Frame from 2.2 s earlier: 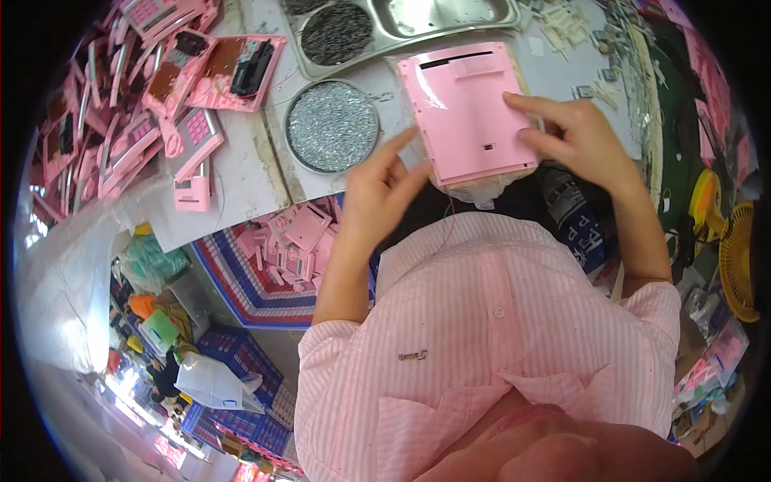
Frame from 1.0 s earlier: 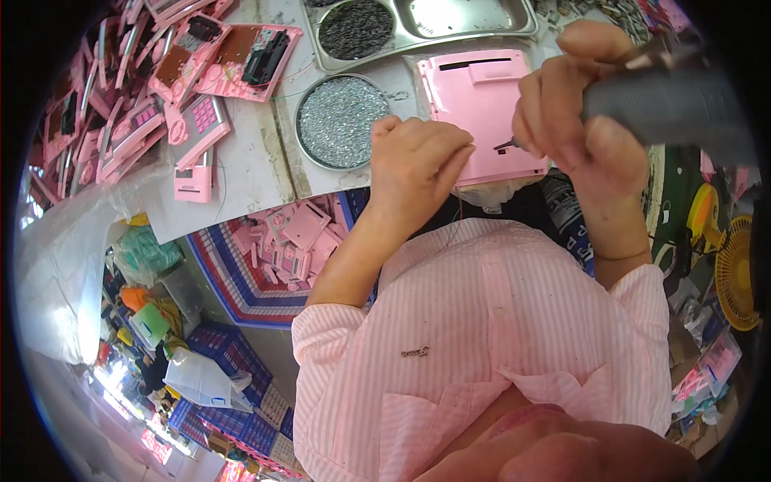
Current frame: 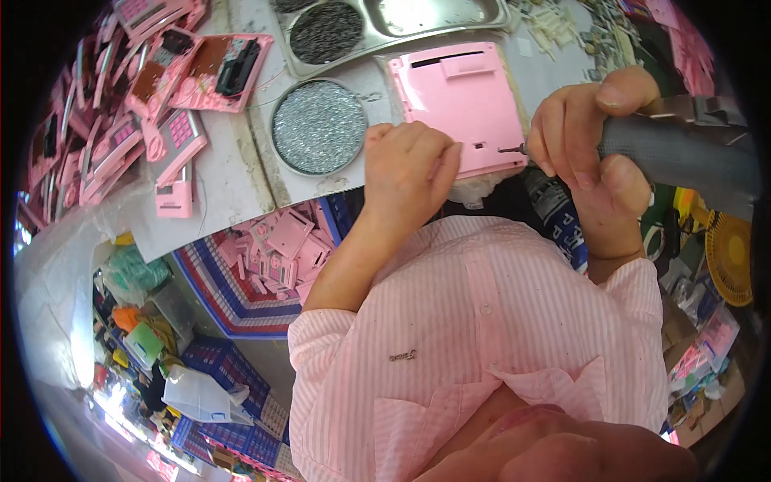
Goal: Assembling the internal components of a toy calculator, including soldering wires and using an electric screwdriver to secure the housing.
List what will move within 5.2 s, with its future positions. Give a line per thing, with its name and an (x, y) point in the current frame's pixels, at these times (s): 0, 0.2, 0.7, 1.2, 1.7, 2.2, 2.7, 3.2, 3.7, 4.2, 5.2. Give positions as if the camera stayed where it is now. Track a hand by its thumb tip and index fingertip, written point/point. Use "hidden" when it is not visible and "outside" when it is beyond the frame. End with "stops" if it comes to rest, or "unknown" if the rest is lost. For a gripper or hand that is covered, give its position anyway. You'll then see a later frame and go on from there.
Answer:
gray electric screwdriver: (669, 149) (659, 169) (671, 200) (661, 188) (628, 218) (667, 181) (624, 102) (657, 107) (654, 141) (608, 10) (514, 15)
left hand: (450, 149)/(446, 155) (478, 159)/(462, 168) (519, 181)/(513, 181) (503, 160)/(492, 161) (500, 163)/(491, 159) (503, 158)/(503, 144) (325, 119)/(316, 124) (466, 141)/(441, 137) (497, 164)/(480, 148) (326, 125)/(315, 117) (420, 123)/(401, 96)
right hand: (624, 190)/(599, 71) (596, 185)/(589, 116) (641, 239)/(650, 160) (596, 191)/(599, 138) (544, 188)/(557, 159) (620, 189)/(615, 129) (539, 97)/(549, 81) (632, 154)/(612, 73) (596, 181)/(576, 109) (530, 6)/outside (472, 73)/(430, 10)

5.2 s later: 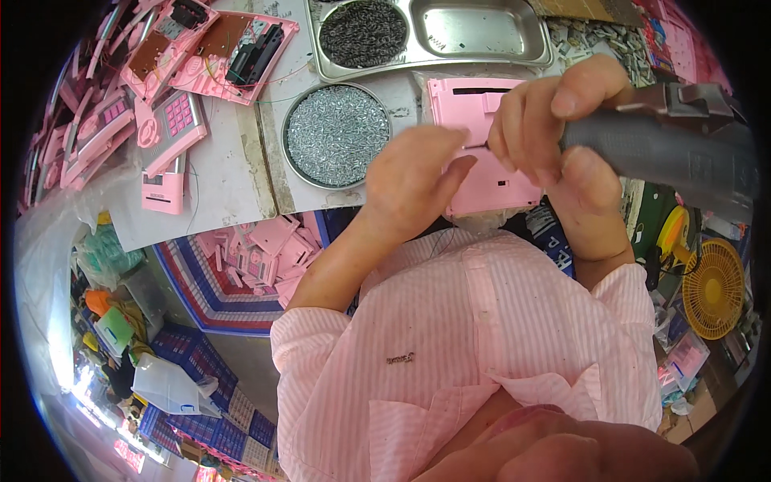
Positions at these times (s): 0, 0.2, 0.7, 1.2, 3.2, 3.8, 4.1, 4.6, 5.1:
closed pink toy housing: (482, 147) (482, 147) (482, 147) (482, 147) (482, 147) (482, 147) (489, 136) (257, 274) hidden
gray electric screwdriver: (644, 142) (617, 50) (559, 39) (583, 47) (628, 190) (567, 255) (664, 239) (692, 250) (671, 109)
left hand: (457, 151)/(453, 124) (366, 127)/(355, 117) (350, 110)/(335, 118) (433, 134)/(427, 127) (453, 163)/(451, 156) (415, 164)/(427, 135) (517, 94)/(515, 71) (265, 296)/(265, 283) (151, 78)/(141, 93)
right hand: (590, 173)/(566, 86) (520, 53)/(515, 15) (428, 64)/(451, 46) (474, 65)/(466, 23) (536, 213)/(517, 144) (460, 241)/(476, 232) (506, 260)/(518, 229) (685, 295)/(696, 236) (609, 152)/(589, 15)

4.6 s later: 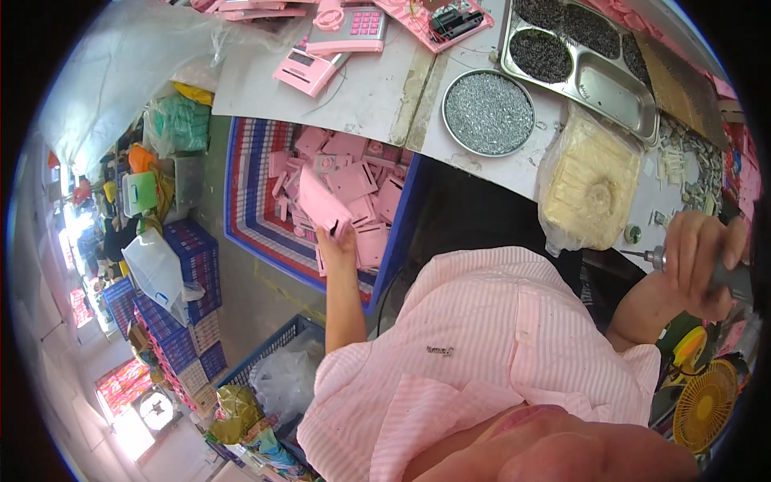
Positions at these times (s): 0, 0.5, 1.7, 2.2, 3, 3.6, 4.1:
gray electric screwdriver: (723, 271) (721, 173) hidden hidden hidden hidden hidden
open pink toy housing with circuit board: outside outside (589, 172) (568, 170) (577, 177) stops
left hand: (321, 225)/(326, 215) outside (548, 209)/(557, 184) (556, 225)/(564, 220) (564, 262)/(586, 259) (587, 244)/(590, 237) (561, 249)/(579, 249)
right hand: (715, 308)/(726, 262) (683, 180)/(690, 109) (641, 179)/(620, 173) (623, 167)/(629, 175) (588, 249)/(601, 221) (633, 257)/(630, 234) (590, 251)/(594, 235)

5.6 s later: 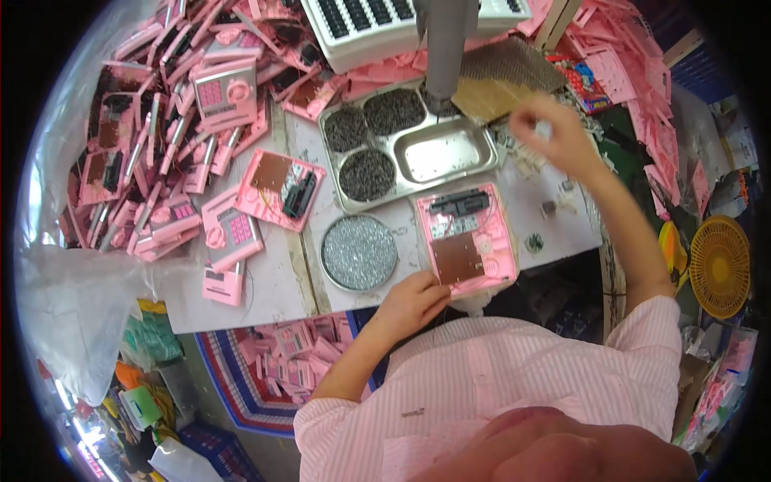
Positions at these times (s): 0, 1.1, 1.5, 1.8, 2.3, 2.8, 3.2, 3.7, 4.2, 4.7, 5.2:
white plastic latch: hidden hidden hidden hidden hidden hidden hidden hidden (554, 160) (524, 274) (508, 291)
small metal spring: hidden hidden hidden hidden hidden hidden hidden hidden (425, 162) (486, 271) hidden
left hand: (447, 302)/(447, 292) (446, 305)/(450, 292) (446, 306)/(448, 292) (445, 306)/(447, 291) (447, 303)/(450, 291) (446, 304)/(451, 291) (447, 304)/(452, 290) (444, 300)/(449, 289) (429, 161)/(423, 156) (464, 257)/(471, 256) (476, 272)/(475, 270)
right hand: (514, 130)/(516, 124) outside outside (513, 11)/(514, 6) (499, 269)/(496, 262) (496, 274)/(494, 260) (494, 276)/(497, 265) (529, 174)/(533, 171) (549, 168)/(544, 157) (512, 285)/(507, 272) (504, 297)/(492, 288)

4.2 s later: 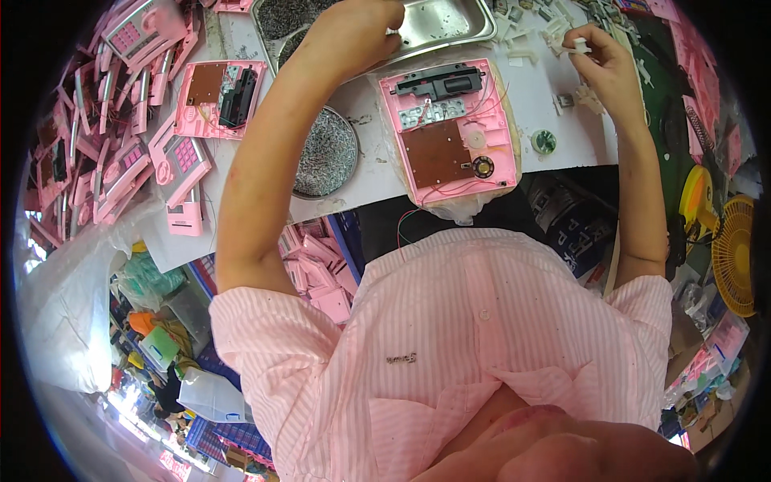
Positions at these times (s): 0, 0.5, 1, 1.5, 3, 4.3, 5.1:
white plastic latch: (578, 46) (528, 189) (504, 207) (532, 146) (491, 138) stops
small metal spring: (393, 31) (476, 175) hidden hidden hidden hidden hidden
small silver motor: hidden hidden hidden hidden hidden (589, 95) (561, 142)
left hand: (396, 30)/(389, 24) (445, 153)/(455, 152) (462, 174)/(462, 171) (488, 183)/(485, 147) (472, 209)/(488, 154) outside outside
right hand: (571, 54)/(564, 39) (510, 198)/(503, 182) (499, 211)/(481, 202) (543, 155)/(534, 132) (597, 70)/(611, 69) (581, 109)/(585, 72) (563, 159)/(556, 126)

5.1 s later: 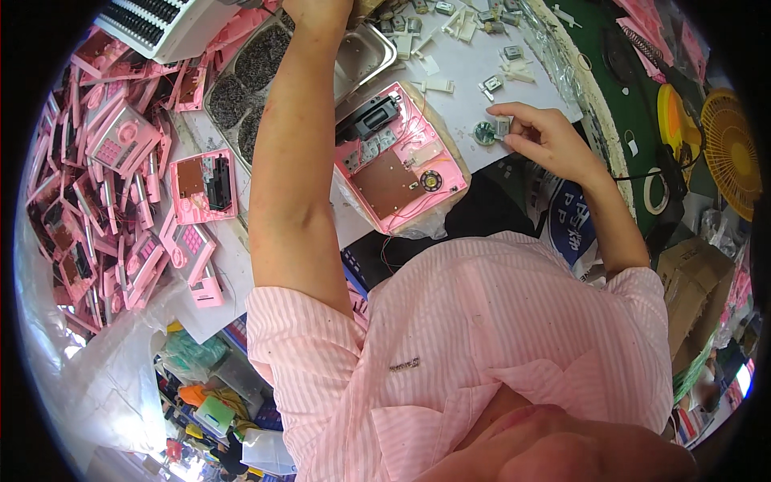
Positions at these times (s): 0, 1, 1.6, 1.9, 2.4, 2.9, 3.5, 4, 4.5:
small silver motor: (502, 125) (490, 130) (444, 176) (446, 184) (434, 193) (466, 144) (433, 126) (413, 126) (400, 133)
left hand: outside (427, 196)/(427, 183) (438, 200)/(414, 171) (427, 201)/(420, 190) (421, 203)/(414, 195) (419, 137)/(401, 129) (371, 154)/(366, 154) (374, 140)/(369, 139) (398, 155)/(389, 146)
right hand: (511, 141)/(491, 113) (501, 144)/(476, 115) (449, 193)/(426, 160) (452, 199)/(437, 162) (446, 205)/(432, 195) (476, 152)/(467, 138) (445, 134)/(432, 119) (427, 129)/(411, 111) (411, 137)/(404, 130)

